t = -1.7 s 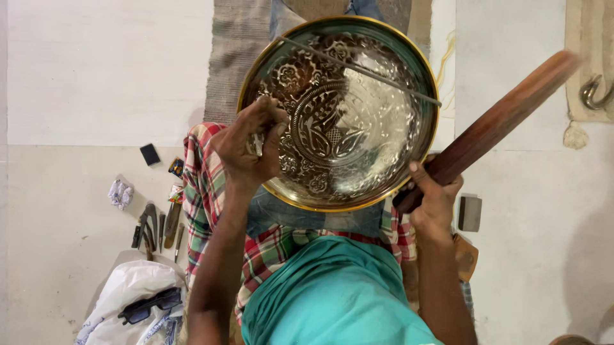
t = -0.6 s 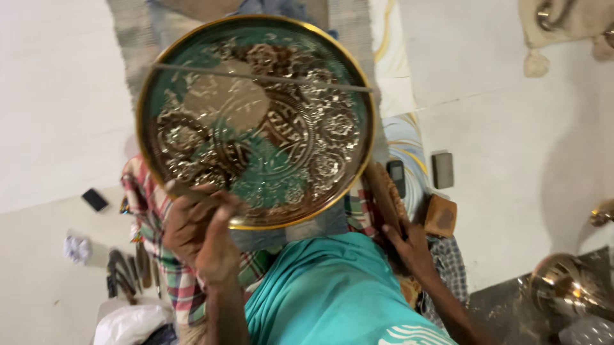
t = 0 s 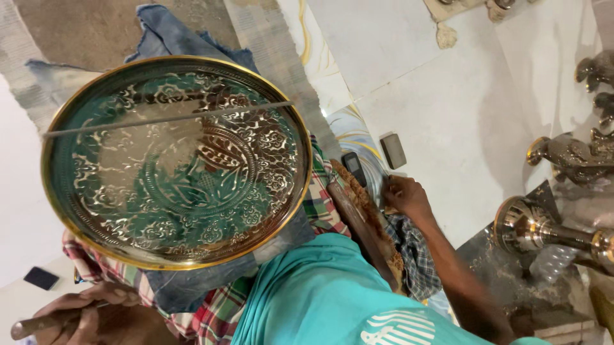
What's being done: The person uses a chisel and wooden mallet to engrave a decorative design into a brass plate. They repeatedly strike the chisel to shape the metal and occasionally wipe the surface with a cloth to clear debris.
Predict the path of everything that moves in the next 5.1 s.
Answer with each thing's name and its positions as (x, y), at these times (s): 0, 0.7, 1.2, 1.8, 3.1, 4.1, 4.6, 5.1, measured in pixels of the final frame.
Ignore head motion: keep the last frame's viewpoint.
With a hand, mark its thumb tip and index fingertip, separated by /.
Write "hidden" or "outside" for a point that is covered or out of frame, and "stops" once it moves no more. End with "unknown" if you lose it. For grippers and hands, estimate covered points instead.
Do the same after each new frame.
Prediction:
small metal chisel: (53, 319) (104, 286) (123, 232) (131, 223) hidden hidden hidden hidden
flat metal file: (387, 190) (393, 167) (344, 114) (321, 159) (317, 164) (300, 143) (275, 157) (254, 182)
left hand: (79, 302)/(82, 298) (115, 276)/(116, 271) (136, 208)/(142, 207) (142, 206)/(149, 206) (148, 206)/(158, 206) (149, 205)/(160, 202) (150, 204)/(161, 200) (152, 198)/(166, 199)
right hand: (375, 188)/(377, 177) (392, 155)/(402, 144) (329, 129)/(333, 100) (325, 145)/(335, 117) (321, 150)/(328, 118) (291, 152)/(296, 121) (270, 164)/(267, 134) (255, 160)/(252, 130)

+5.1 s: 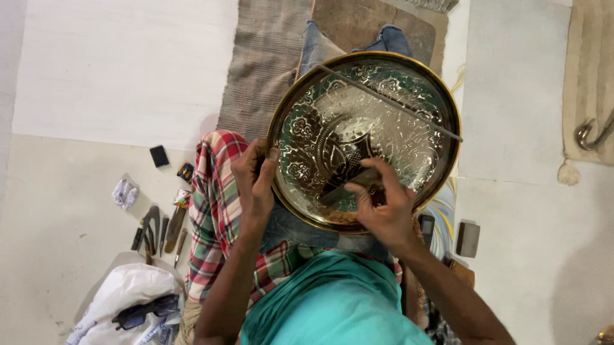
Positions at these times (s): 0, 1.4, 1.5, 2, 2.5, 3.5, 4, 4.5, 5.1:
flat metal file: (350, 187) (352, 161) (331, 170) (315, 174) (358, 158) (321, 137) (311, 159) (329, 143) (316, 113)
left hand: (272, 151)/(275, 158) (275, 151)/(279, 155) (275, 150)/(279, 153) (273, 153)/(279, 155) (275, 153)/(278, 158) (272, 153)/(280, 153) (272, 153)/(282, 153) (272, 153)/(281, 155) (255, 151)/(282, 150)
right hand: (361, 171)/(379, 148) (347, 158)/(364, 138) (334, 164)/(348, 139) (322, 157)/(333, 133) (362, 151)/(380, 125) (316, 133)/(325, 106) (321, 139)/(322, 108) (343, 126)/(353, 99) (310, 109)/(324, 79)

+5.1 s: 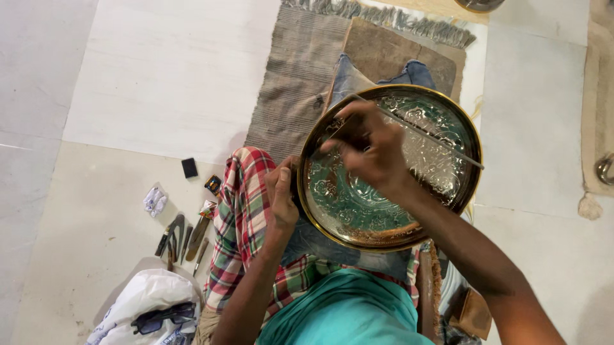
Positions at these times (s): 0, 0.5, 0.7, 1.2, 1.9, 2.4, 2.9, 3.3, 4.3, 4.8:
flat metal file: (341, 136) (318, 156) (321, 153) (345, 168) (326, 200) (322, 196) (341, 175) (316, 190) (357, 149) (341, 153)
left hand: (281, 168)/(305, 169) (282, 167)/(305, 167) (281, 166)/(304, 165) (281, 166)/(298, 156) (281, 166)/(297, 157) (285, 163)/(303, 159) (286, 166)/(306, 161) (283, 166)/(297, 155) (274, 167)/(296, 152) (268, 169)/(280, 148)
right hand: (334, 132)/(351, 105) (319, 147)/(331, 110) (319, 145)/(331, 105) (348, 159)/(363, 122) (321, 233)/(315, 215) (325, 209)/(318, 199) (334, 196)/(327, 184) (317, 204)/(312, 186) (328, 194)/(330, 177) (319, 196)/(321, 177)

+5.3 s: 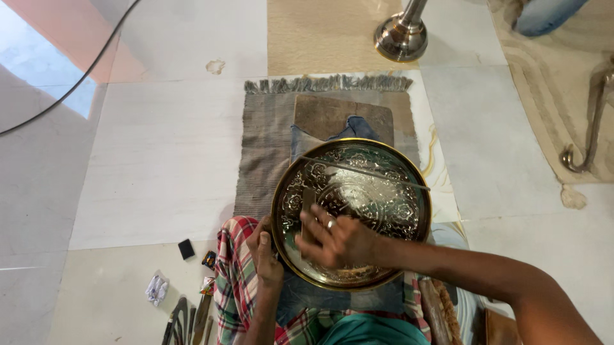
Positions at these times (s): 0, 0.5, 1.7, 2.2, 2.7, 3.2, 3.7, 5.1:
flat metal file: (308, 216) (331, 174) (326, 221) (342, 187) (356, 206) (360, 189) (364, 199) (369, 222)
left hand: (259, 229)/(267, 206) (261, 231)/(276, 212) (261, 232)/(266, 214) (253, 229)/(263, 211) (261, 235)/(255, 218) (257, 233)/(254, 216) (260, 233)/(254, 219) (257, 237)/(254, 223)
right hand: (313, 218)/(303, 214) (321, 205)/(310, 199) (327, 227)/(318, 216) (331, 221)/(325, 212) (345, 233)/(343, 221) (360, 212)/(350, 201) (344, 237)/(345, 217) (367, 231)/(363, 218)

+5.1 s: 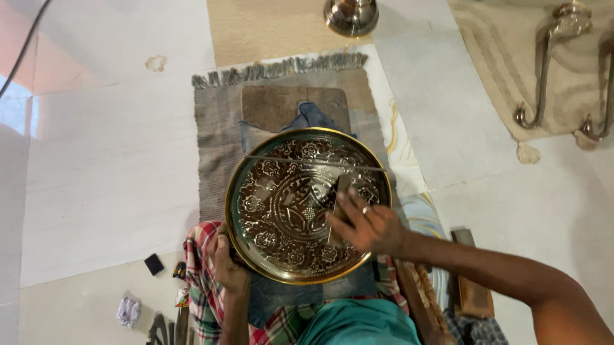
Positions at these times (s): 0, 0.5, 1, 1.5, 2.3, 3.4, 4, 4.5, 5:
flat metal file: (340, 206) (338, 178) (354, 221) (367, 235) (364, 239) (353, 241) (362, 226) (367, 251) (397, 225)
left hand: (228, 239)/(221, 226) (225, 238)/(218, 222) (224, 236)/(217, 222) (227, 235)/(218, 221) (222, 233)/(219, 217) (223, 236)/(217, 222) (226, 237)/(219, 225) (226, 237)/(221, 224) (215, 234)/(228, 230)
right hand: (338, 215)/(333, 203) (332, 208)/(325, 200) (355, 233)/(348, 220) (374, 225)/(367, 215) (365, 247)/(362, 233) (351, 239)/(356, 235) (348, 242)/(360, 242) (356, 258)/(361, 253) (383, 215)/(387, 217)

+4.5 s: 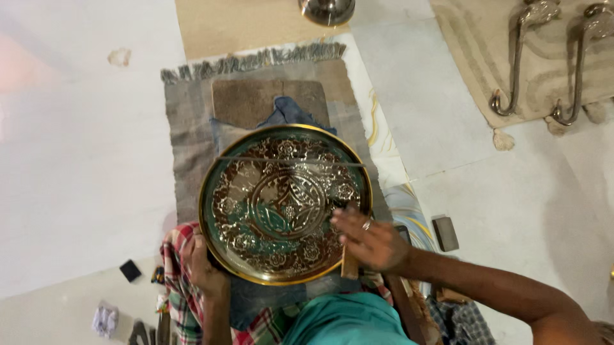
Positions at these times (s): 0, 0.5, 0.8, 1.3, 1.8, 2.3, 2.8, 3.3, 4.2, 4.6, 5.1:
small metal chisel: hidden hidden hidden hidden hidden hidden hidden hidden (201, 265) (197, 265) (134, 289)
flat metal file: (351, 244) (379, 218) (381, 178) (364, 183) (357, 198) (362, 195) (346, 243) (356, 167) (409, 227) (391, 222) (391, 222)
left hand: (206, 239)/(200, 225) (194, 237)/(207, 232) (200, 240)/(204, 226) (196, 241)/(203, 225) (202, 243)/(199, 228) (193, 236)/(202, 223) (206, 239)/(204, 224) (203, 231)/(209, 214) (215, 266)/(218, 260) (212, 263)/(202, 250) (137, 292)/(141, 282)
right hand: (340, 251)/(345, 247) (365, 208)/(368, 210) (366, 188)/(412, 160) (348, 184)/(372, 161) (348, 205)/(356, 168) (356, 202)/(359, 164) (340, 236)/(364, 204) (329, 172)/(371, 149) (422, 222)/(432, 221) (411, 221)/(421, 199) (364, 294)/(383, 254)

